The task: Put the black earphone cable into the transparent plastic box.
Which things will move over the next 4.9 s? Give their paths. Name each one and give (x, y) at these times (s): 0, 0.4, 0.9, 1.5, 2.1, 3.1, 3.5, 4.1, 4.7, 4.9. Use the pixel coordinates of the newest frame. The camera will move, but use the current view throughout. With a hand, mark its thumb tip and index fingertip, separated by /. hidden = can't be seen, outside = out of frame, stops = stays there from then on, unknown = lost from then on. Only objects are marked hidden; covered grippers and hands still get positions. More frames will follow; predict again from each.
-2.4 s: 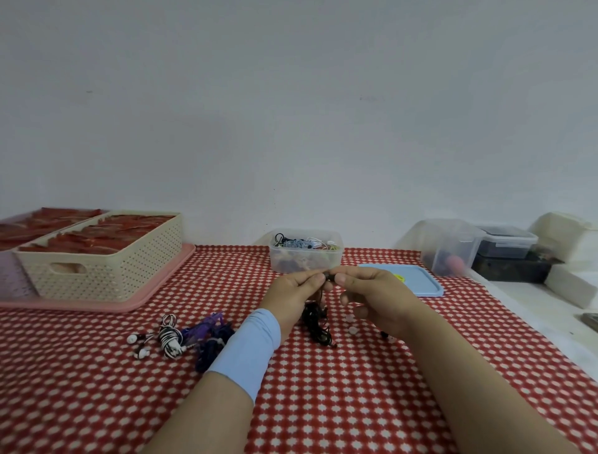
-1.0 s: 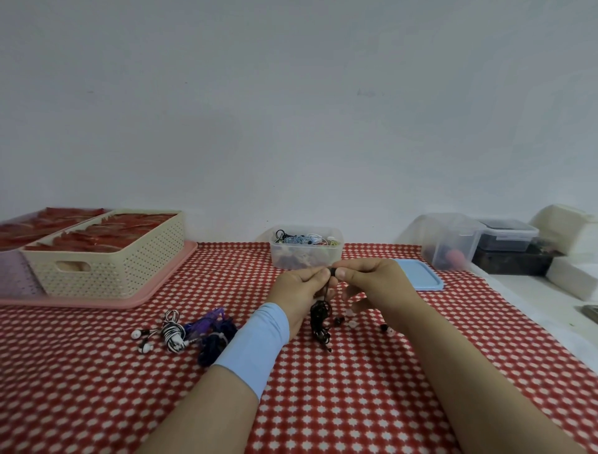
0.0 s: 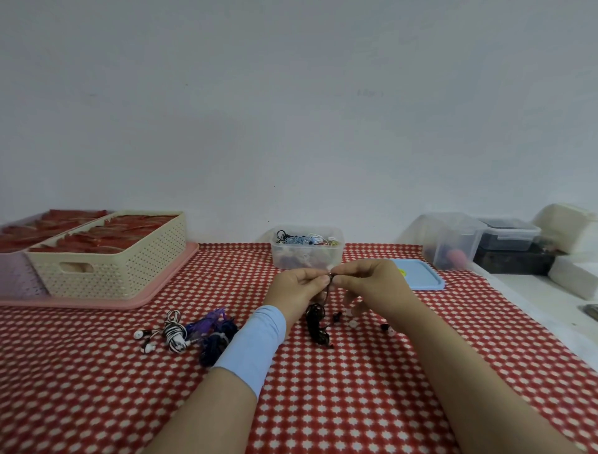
left hand: (328, 277)/(332, 275) (330, 279)/(334, 279) (329, 280)/(333, 285) (330, 282)/(338, 278) (334, 287)/(340, 287) (328, 285)/(334, 281) (328, 288)/(331, 288) (327, 289)/(333, 284) (331, 287)/(332, 285) (327, 289)/(326, 281)
right hand: (333, 280)/(330, 273) (334, 281)/(329, 278) (336, 284)/(329, 278) (338, 281)/(330, 279) (336, 286)/(330, 288) (341, 281)/(333, 280) (334, 286)/(329, 286) (338, 282)/(332, 279) (339, 285)/(335, 280) (364, 304)/(362, 309)

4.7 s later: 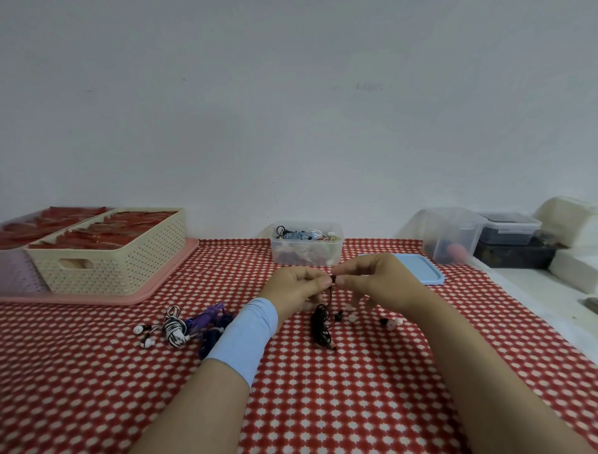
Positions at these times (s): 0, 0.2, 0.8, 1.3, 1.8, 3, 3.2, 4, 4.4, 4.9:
black earphone cable: (320, 324) (320, 324) (321, 325) (320, 334) (335, 314) (331, 314) (330, 315) (330, 310) stops
small black ear tip: (383, 321) (383, 321) hidden hidden (341, 274) (337, 276) (336, 277) (337, 274) stops
left hand: (330, 281)/(331, 280) (326, 284)/(325, 276) (328, 286)/(325, 282) (344, 295)/(341, 299) (336, 287)/(333, 277) (331, 282)/(334, 275) (331, 283)/(335, 277) (331, 278)/(333, 268) stops
right hand: (338, 279)/(334, 275) (363, 299)/(361, 303) (341, 291)/(339, 293) (346, 280)/(346, 284) (341, 268)/(339, 274) (338, 269)/(331, 279) (336, 270)/(330, 279) (338, 269)/(332, 275) (338, 265)/(331, 269) (340, 271)/(333, 272)

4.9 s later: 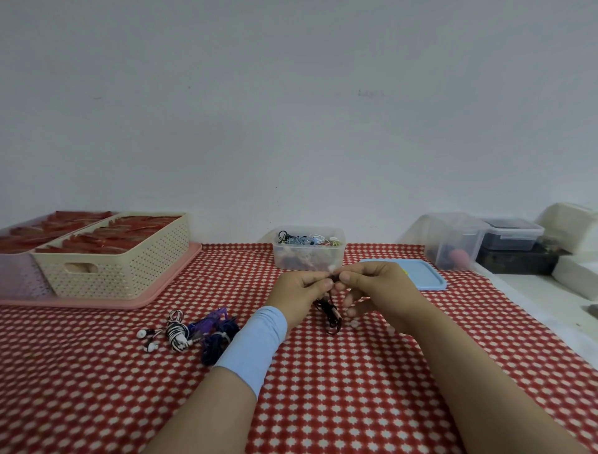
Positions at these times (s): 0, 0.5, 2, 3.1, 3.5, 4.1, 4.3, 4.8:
black earphone cable: (331, 314) (333, 314) (327, 324) (322, 325) (324, 323) (324, 333) (320, 319) (322, 314)
small black ear tip: (336, 277) (337, 280) (335, 289) (336, 289) (337, 286) (339, 296) (333, 283) (334, 280)
left hand: (329, 281)/(336, 273) (331, 280)/(338, 278) (333, 290)/(335, 295) (331, 293)/(340, 296) (335, 289)/(347, 292) (337, 299)/(346, 303) (329, 288)/(340, 290) (330, 284)/(333, 281)
right hand: (342, 276)/(335, 278) (340, 281)/(332, 278) (339, 293)/(335, 291) (339, 291)/(331, 290) (341, 289)/(332, 287) (340, 298)/(334, 297) (338, 287)/(333, 282) (336, 287)/(333, 276)

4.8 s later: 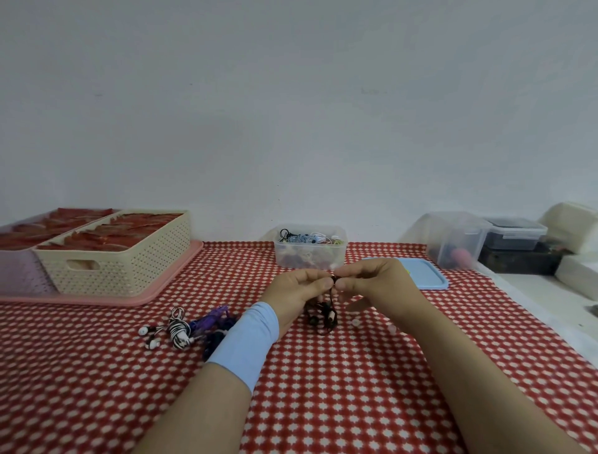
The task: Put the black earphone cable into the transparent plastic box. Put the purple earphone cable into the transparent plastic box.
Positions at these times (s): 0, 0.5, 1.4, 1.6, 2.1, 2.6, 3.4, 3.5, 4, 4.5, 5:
black earphone cable: (323, 313) (326, 313) (333, 315) (335, 312) (333, 315) (320, 297) (309, 224) (306, 207) (301, 232) stops
left hand: (331, 282)/(335, 279) (333, 278)/(337, 280) (334, 288)/(333, 279) (332, 285)/(334, 275) (332, 284)/(339, 277) (325, 277)/(326, 252) (285, 210)/(284, 198) (286, 196)/(287, 187) (288, 234)/(289, 230) (276, 223)/(282, 213) (199, 303)/(209, 285)
right hand: (337, 285)/(335, 275) (338, 285)/(333, 271) (337, 283)/(334, 271) (341, 274)/(335, 268) (344, 278)/(335, 280) (324, 300)/(320, 293) (324, 220)/(318, 213) (320, 199)/(317, 191) (310, 226)/(310, 221) (312, 216)/(304, 219) (185, 337)/(203, 309)

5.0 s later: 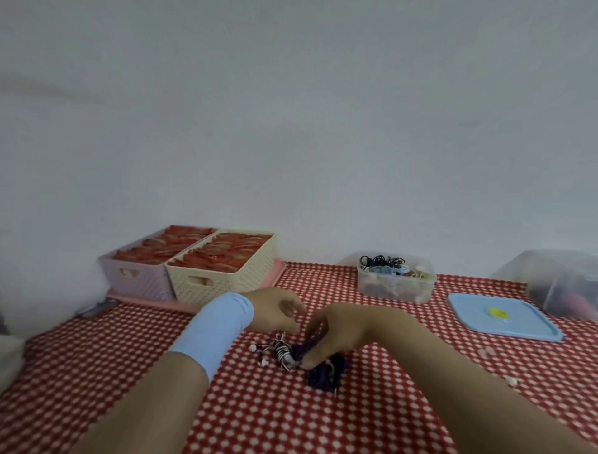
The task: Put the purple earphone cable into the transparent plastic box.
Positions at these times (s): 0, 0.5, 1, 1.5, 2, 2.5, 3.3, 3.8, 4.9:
purple earphone cable: (306, 348) (345, 318) (397, 323) (392, 321) (421, 327) (421, 327) (426, 339) (426, 339) (433, 348)
black-and-white striped earphones: (282, 353) (314, 326) (371, 330) (363, 344) hidden hidden (327, 337) stops
dark blue earphone cable: (327, 373) (365, 334) (419, 346) (408, 353) (349, 344) stops
small white ear tip: hidden hidden hidden hidden (449, 354) (449, 353) (445, 326) (442, 310) (436, 310)
left hand: (302, 330)/(307, 311) (325, 337)/(323, 315) (380, 329)/(371, 318) (399, 333)/(395, 323) (406, 317)/(403, 321) (392, 307)/(401, 314) (440, 346)/(428, 337) (432, 307)/(437, 300) (428, 310)/(439, 313)
right hand: (297, 362)/(302, 334) (348, 322)/(346, 295) (422, 306)/(412, 299) (393, 327)/(382, 318) (434, 311)/(426, 308) (454, 350)/(442, 345) (438, 324)/(438, 324) (446, 313)/(439, 312) (441, 315)/(430, 310)

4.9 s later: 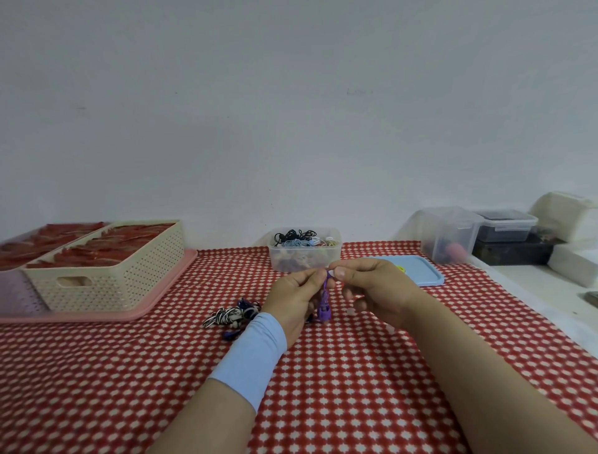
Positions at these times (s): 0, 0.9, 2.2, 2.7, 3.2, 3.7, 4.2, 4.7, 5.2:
purple earphone cable: (324, 307) (322, 307) (324, 310) (323, 316) (325, 316) (331, 321) (336, 317) (332, 313) (332, 288)
small white ear tip: (332, 271) (333, 272) (333, 279) (336, 283) (334, 277) (332, 282) (335, 279) (331, 273) (317, 259)
left hand: (324, 272)/(335, 274) (324, 271)/(335, 271) (325, 274)/(336, 289) (326, 278)/(336, 286) (325, 276)/(334, 279) (330, 283)/(333, 281) (330, 283)/(338, 281) (326, 278)/(332, 278) (318, 266)/(322, 258)
right hand: (333, 274)/(325, 271) (337, 273)/(324, 273) (334, 282)/(329, 278) (339, 283)/(332, 281) (338, 274)/(329, 271) (335, 280)/(329, 277) (337, 281)/(327, 281) (335, 270)/(329, 276) (331, 301)/(327, 295)

